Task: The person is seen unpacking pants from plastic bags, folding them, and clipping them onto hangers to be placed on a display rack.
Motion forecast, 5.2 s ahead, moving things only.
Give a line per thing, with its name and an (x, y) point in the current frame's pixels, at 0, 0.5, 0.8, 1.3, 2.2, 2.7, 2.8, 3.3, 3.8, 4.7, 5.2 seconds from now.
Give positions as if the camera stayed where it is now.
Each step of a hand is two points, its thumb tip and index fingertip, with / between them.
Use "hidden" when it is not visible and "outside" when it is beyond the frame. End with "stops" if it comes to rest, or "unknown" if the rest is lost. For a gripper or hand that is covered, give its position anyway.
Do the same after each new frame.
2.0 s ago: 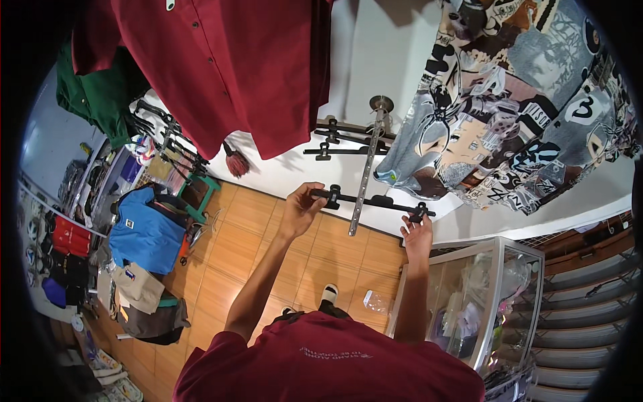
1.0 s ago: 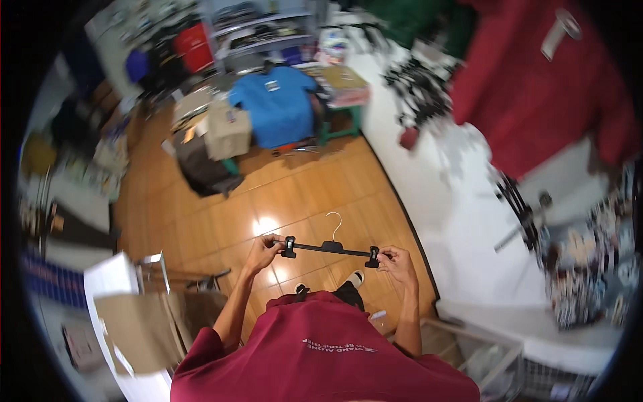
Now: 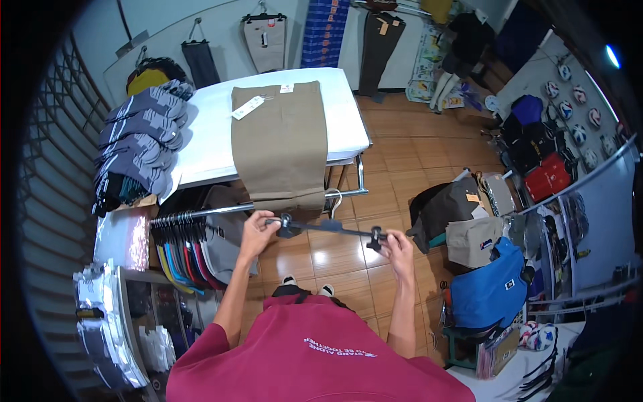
black clip hanger: (331, 227) (297, 158) (291, 119) (280, 93) (277, 95) (281, 93) (282, 94) (285, 92) (284, 90) (278, 89) (275, 87)
brown pants with tags: (281, 146) (281, 146) (281, 146) (281, 146) (281, 146) (281, 146) (281, 146) (288, 149) (289, 147) (286, 150) (287, 158)
left hand: (276, 223)/(273, 216) (234, 166)/(235, 162) (233, 126)/(234, 124) (233, 98)/(233, 97) (232, 98)/(226, 101) (236, 98)/(228, 101) (237, 100)/(229, 101) (239, 103)/(239, 104) (240, 102)/(240, 102) (236, 104)/(235, 102) (266, 85)/(264, 79)
right hand: (389, 236)/(387, 233) (361, 153)/(360, 151) (347, 116)/(346, 115) (324, 89)/(325, 89) (305, 71)/(306, 70) (248, 96)/(249, 91) (249, 96)/(250, 92) (249, 87)/(250, 87) (251, 83)/(251, 84) (249, 90)/(249, 83) (315, 103)/(329, 100)

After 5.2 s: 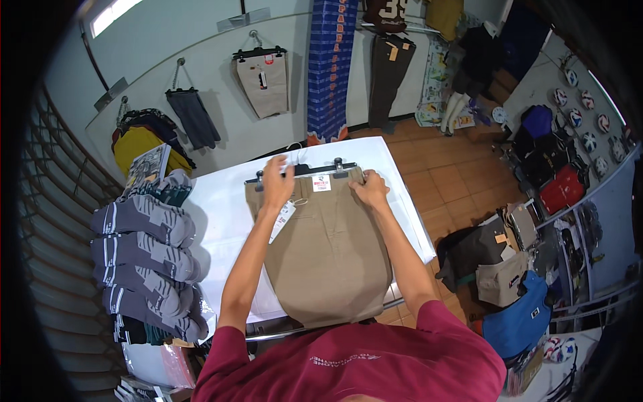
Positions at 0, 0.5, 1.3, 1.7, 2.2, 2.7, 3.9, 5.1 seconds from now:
black clip hanger: (300, 170) (296, 172) (292, 165) (296, 168) (306, 169) (305, 171) (400, 235) (534, 258)
brown pants with tags: (323, 246) (321, 246) (321, 247) (323, 247) (325, 248) (326, 248) (366, 276) (473, 287)
left hand: (289, 168)/(284, 159) (341, 138)/(332, 152) (330, 127)/(325, 139) (338, 132)/(331, 144) (312, 163)/(301, 156) (258, 188)/(255, 190) (326, 236)/(325, 228) (497, 230)/(496, 222)
right hand: (351, 183)/(365, 174) (350, 183)/(356, 176) (352, 182)/(355, 176) (353, 182)/(356, 177) (356, 181)/(359, 176) (356, 176)/(356, 173) (445, 259)/(444, 245) (541, 279)/(540, 275)

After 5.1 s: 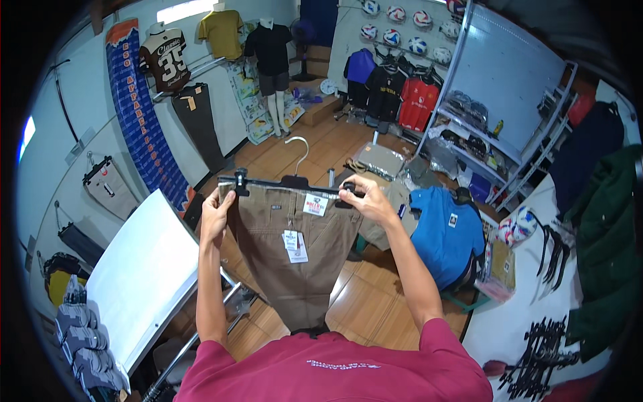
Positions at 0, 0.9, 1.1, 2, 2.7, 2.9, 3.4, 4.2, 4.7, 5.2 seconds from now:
black clip hanger: (294, 185) (260, 120) (254, 110) (233, 91) (221, 80) (215, 77) (202, 81) (192, 87) stops
brown pants with tags: (295, 251) (264, 149) (258, 137) (240, 112) (225, 96) (218, 108) (206, 112) (197, 117) stops
left hand: (232, 192)/(234, 186) (223, 146)/(222, 144) (218, 139)/(218, 137) (209, 116)/(211, 115) (233, 127)/(234, 132) (231, 124)/(237, 123) (220, 122)/(221, 121) (215, 128)/(215, 128) (218, 128)/(218, 127) (270, 157)/(271, 157)
right hand: (339, 194)/(342, 191) (289, 129)/(293, 126) (280, 117)/(284, 117) (254, 98)/(257, 98) (234, 89)/(236, 89) (225, 87)/(227, 88) (212, 92)/(213, 92) (199, 98)/(200, 99) (198, 101)/(198, 103) (235, 123)/(236, 124)

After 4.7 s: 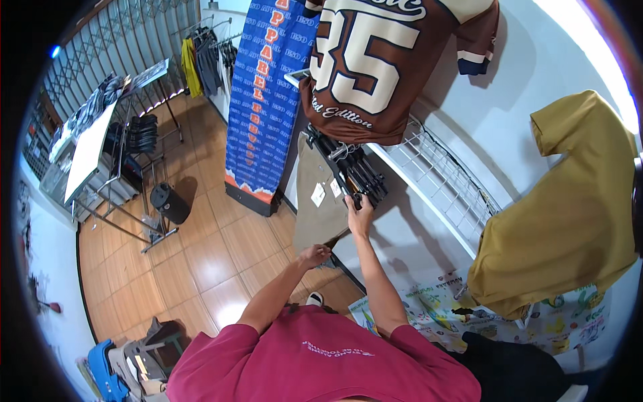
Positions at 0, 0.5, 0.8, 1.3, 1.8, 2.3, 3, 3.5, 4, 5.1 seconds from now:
left hand: (323, 248)/(325, 248) (251, 320)/(253, 322) (247, 362)/(250, 365) (227, 331)/(231, 332) (277, 360)/(281, 359) (237, 327)/(241, 327) (154, 324)/(156, 322) (171, 315)/(169, 310) (150, 286)/(148, 283) (164, 381)/(166, 381)
right hand: (348, 196)/(354, 197) (347, 281)/(348, 283) (323, 282)/(323, 285) (273, 264)/(276, 265) (226, 270)/(230, 271) (147, 273)/(150, 276) unknown

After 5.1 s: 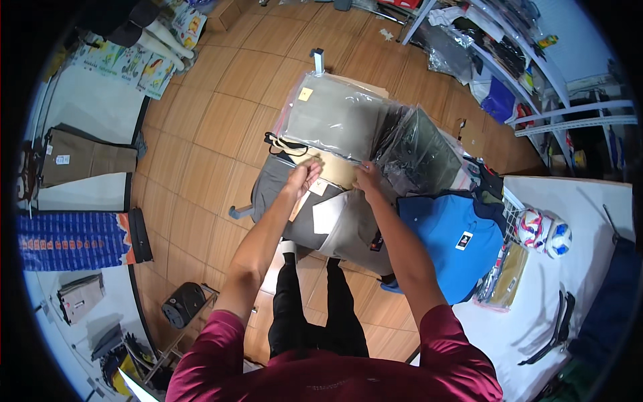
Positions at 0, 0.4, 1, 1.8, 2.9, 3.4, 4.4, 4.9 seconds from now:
beige pants in clear plastic bag: (335, 116) (335, 115) (326, 138) (317, 226) outside outside outside outside
left hand: (310, 160)/(315, 160) (329, 147)/(329, 150) (312, 165)/(302, 167) (298, 247)/(292, 232) outside outside outside outside
right hand: (351, 167)/(357, 162) (345, 167)/(358, 158) (354, 182)/(361, 173) (348, 221)/(350, 214) outside/(216, 398) (185, 401)/(173, 391) (157, 386)/(148, 377) (163, 396)/(159, 389)

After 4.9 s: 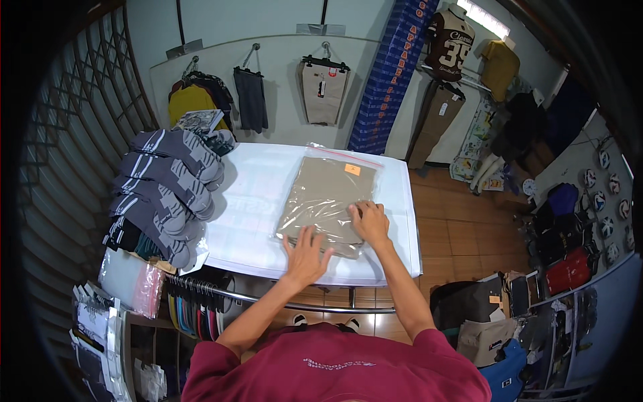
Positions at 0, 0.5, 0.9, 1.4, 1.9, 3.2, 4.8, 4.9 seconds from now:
left hand: (331, 251)/(322, 234) (306, 240)/(295, 222) (294, 240)/(299, 235) (283, 192)/(289, 189) (318, 234)/(308, 212) (328, 245)/(325, 242) (310, 224)/(309, 227) (309, 223)/(308, 226)
right hand: (353, 210)/(358, 207) (359, 229)/(362, 222) (353, 229)/(358, 221) (318, 252)/(328, 237) (371, 213)/(372, 203) (367, 244)/(383, 235) (367, 245)/(379, 235) (368, 244)/(377, 237)

